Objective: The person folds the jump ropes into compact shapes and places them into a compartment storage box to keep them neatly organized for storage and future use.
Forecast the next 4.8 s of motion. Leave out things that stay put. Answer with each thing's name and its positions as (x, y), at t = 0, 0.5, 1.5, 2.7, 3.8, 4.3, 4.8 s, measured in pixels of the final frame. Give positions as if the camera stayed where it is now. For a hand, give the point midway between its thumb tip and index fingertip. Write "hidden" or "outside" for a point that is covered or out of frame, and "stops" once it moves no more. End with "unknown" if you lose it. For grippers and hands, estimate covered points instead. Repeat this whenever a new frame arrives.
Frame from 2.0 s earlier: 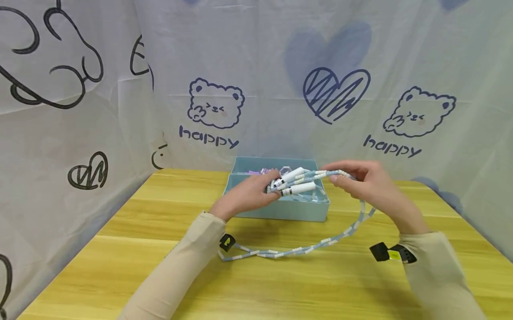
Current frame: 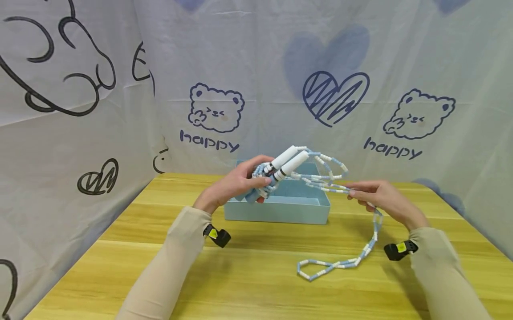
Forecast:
blue and white beaded jump rope: (274, 171) (271, 161) (280, 178) (284, 184) (287, 201) (289, 205) (286, 190)
left hand: (273, 171) (268, 161) (276, 184) (278, 188) (284, 200) (288, 197) (284, 187)
right hand: (341, 190) (332, 207) (310, 201) (309, 184) (353, 166) (353, 171) (338, 187)

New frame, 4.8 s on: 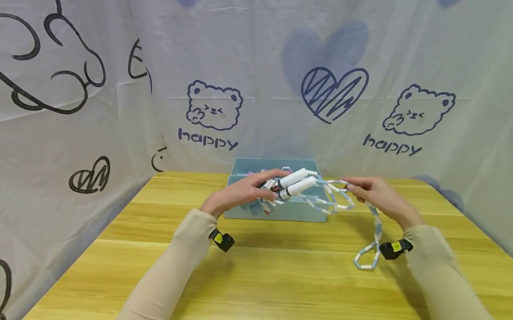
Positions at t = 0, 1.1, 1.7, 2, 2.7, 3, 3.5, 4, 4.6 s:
blue and white beaded jump rope: (285, 188) (270, 162) (275, 171) (278, 177) (284, 181) (286, 183) (287, 189) (289, 196) (292, 196)
left hand: (282, 184) (269, 162) (272, 172) (274, 178) (279, 184) (279, 185) (279, 189) (284, 196) (291, 188)
right hand: (337, 184) (319, 207) (298, 219) (287, 215) (305, 180) (324, 166) (342, 157) (343, 166) (336, 179)

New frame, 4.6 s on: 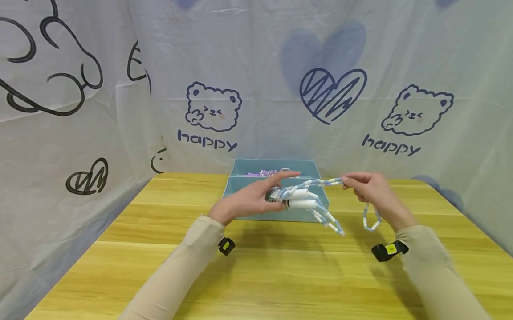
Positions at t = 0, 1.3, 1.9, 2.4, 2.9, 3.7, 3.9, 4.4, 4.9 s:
blue and white beaded jump rope: (290, 197) (277, 169) (262, 160) (259, 160) (274, 173) (289, 214) (290, 211) (293, 210) (289, 199)
left hand: (289, 189) (275, 168) (261, 158) (258, 158) (270, 172) (286, 207) (288, 206) (295, 203) (289, 197)
right hand: (334, 180) (316, 200) (316, 206) (310, 211) (298, 180) (310, 158) (312, 159) (310, 164) (312, 177)

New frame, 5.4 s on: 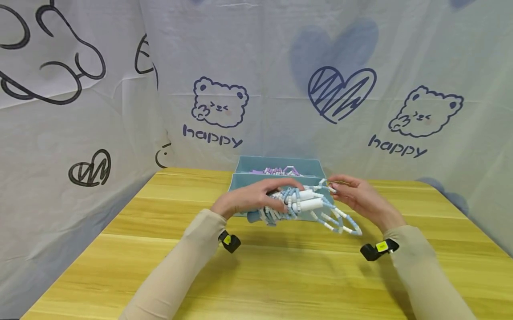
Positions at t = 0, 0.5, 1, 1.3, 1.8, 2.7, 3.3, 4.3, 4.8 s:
blue and white beaded jump rope: (292, 204) (279, 171) (274, 167) (282, 173) (293, 180) (295, 185) (286, 180) (279, 177) (280, 176)
left hand: (293, 196) (280, 162) (273, 157) (285, 171) (291, 184) (293, 188) (285, 180) (278, 169) (280, 169)
right hand: (324, 183) (311, 195) (307, 172) (311, 168) (316, 166) (314, 174) (318, 165) (281, 188) (277, 196)

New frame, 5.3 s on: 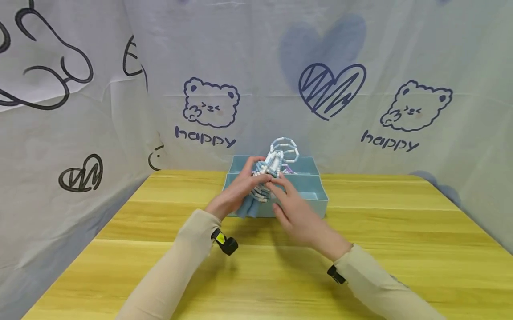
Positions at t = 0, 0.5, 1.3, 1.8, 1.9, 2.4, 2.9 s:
blue and white beaded jump rope: (266, 172) (259, 167) (265, 168) (272, 171) (273, 178) (282, 189) hidden
left hand: (267, 167) (261, 162) (266, 158) (270, 172) (270, 178) (279, 190) unknown
right hand: (268, 191) (300, 171) (299, 173) (302, 171) stops

